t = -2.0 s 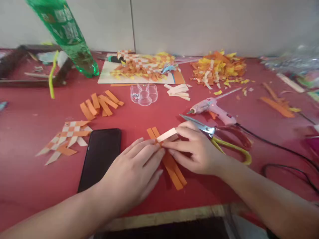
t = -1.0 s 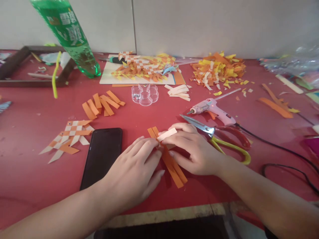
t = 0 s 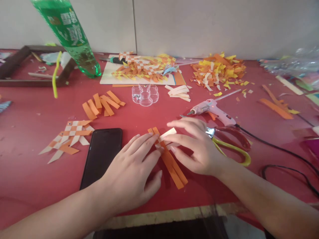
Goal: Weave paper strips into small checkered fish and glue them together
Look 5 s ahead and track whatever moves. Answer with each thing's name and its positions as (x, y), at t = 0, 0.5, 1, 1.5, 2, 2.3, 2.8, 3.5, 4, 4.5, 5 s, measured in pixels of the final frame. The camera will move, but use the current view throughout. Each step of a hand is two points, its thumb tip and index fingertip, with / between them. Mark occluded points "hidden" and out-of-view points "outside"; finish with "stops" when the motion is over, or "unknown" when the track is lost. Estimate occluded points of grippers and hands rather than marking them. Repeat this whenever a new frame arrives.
left hand: (158, 169)/(162, 151) (158, 169)/(162, 150) (157, 169)/(163, 150) (158, 169)/(162, 150) (156, 169)/(161, 150) (151, 160)/(163, 147) (151, 150)/(150, 138) (164, 150)/(150, 129) (157, 141)/(142, 118) (156, 143)/(143, 119) (163, 153)/(154, 134)
right hand: (176, 145)/(165, 140) (172, 148)/(161, 141) (172, 147)/(162, 141) (172, 150)/(162, 143) (174, 147)/(160, 141) (175, 147)/(160, 141) (172, 146)/(173, 146) (172, 153)/(171, 153) (174, 155)/(177, 155) (174, 149)/(169, 151) (189, 152)/(174, 150)

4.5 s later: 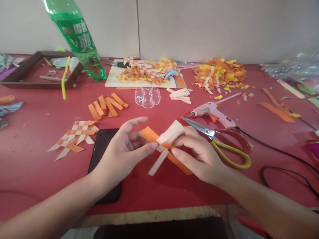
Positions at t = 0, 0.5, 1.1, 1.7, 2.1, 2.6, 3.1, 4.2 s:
orange and cream paper weave: (164, 145) (165, 153) (164, 150) (168, 158) (166, 162) (163, 158) (164, 163) (159, 151)
left hand: (158, 142)/(145, 120) (164, 152)/(156, 134) (158, 143)/(150, 130) (166, 158)/(159, 141) (162, 150)/(157, 139) (159, 146)/(154, 135) (161, 152)/(157, 140) (149, 151)/(154, 151)
right hand: (174, 148)/(170, 151) (189, 151)/(175, 149) unknown

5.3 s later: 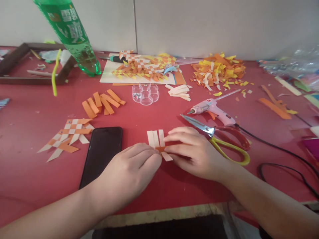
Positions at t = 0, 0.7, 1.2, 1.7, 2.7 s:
right hand: (170, 154)/(164, 152) (169, 154)/(160, 148) (168, 153)/(160, 148) (168, 151)/(161, 149) (220, 116)/(220, 115)

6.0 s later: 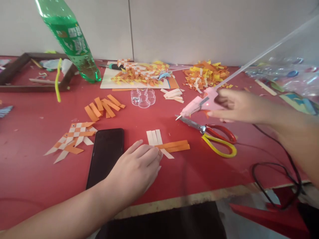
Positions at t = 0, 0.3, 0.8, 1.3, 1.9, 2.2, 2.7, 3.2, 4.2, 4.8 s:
left hand: (157, 162)/(157, 162) (157, 162)/(157, 163) (156, 162)/(156, 165) (157, 161)/(161, 157) (154, 164)/(157, 165) (155, 161)/(160, 160) (157, 161)/(159, 160) (159, 163)/(164, 155) (157, 165)/(161, 159) (158, 165)/(161, 161)

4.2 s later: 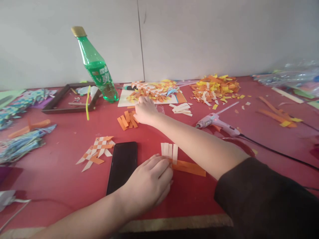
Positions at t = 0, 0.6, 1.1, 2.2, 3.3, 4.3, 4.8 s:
orange and cream paper weave: (173, 161) (173, 161) (176, 164) (172, 158) (171, 153) (170, 157) (169, 157)
orange paper strip: hidden (131, 107) (155, 120) (181, 163) (190, 145) (187, 141) (185, 151)
left hand: (169, 179)/(173, 173) (169, 178)/(172, 175) (167, 160)/(155, 149) (168, 166)/(169, 160) (163, 158)/(162, 158) (166, 152)/(155, 135) (169, 155)/(157, 137)
right hand: (136, 114)/(137, 111) (141, 107)/(133, 101) (158, 125)/(158, 117) (175, 167)/(174, 162) (185, 140)/(185, 141) (186, 137)/(185, 131) (179, 145)/(176, 151)

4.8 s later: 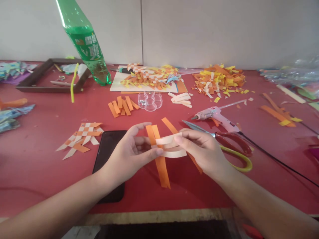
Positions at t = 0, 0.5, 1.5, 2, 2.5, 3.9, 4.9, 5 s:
orange and cream paper weave: (162, 149) (160, 150) (160, 154) (163, 158) (161, 159) (160, 166) stops
orange paper strip: (181, 143) (184, 139) (181, 145) (176, 141) (171, 145) (165, 158) (166, 165) (166, 165)
left hand: (163, 147)/(151, 127) (161, 149)/(153, 133) (157, 146)/(152, 133) (154, 156)/(160, 151) (154, 158)/(158, 151) (156, 158)/(158, 159) (156, 162)/(159, 158) (158, 163)/(157, 159)
right hand: (175, 136)/(170, 143) (181, 135)/(175, 137) (174, 143)/(173, 145) (171, 145)/(172, 148) (168, 153)/(168, 154) (169, 154)/(159, 152) (166, 156)/(159, 153) (166, 156)/(160, 153)

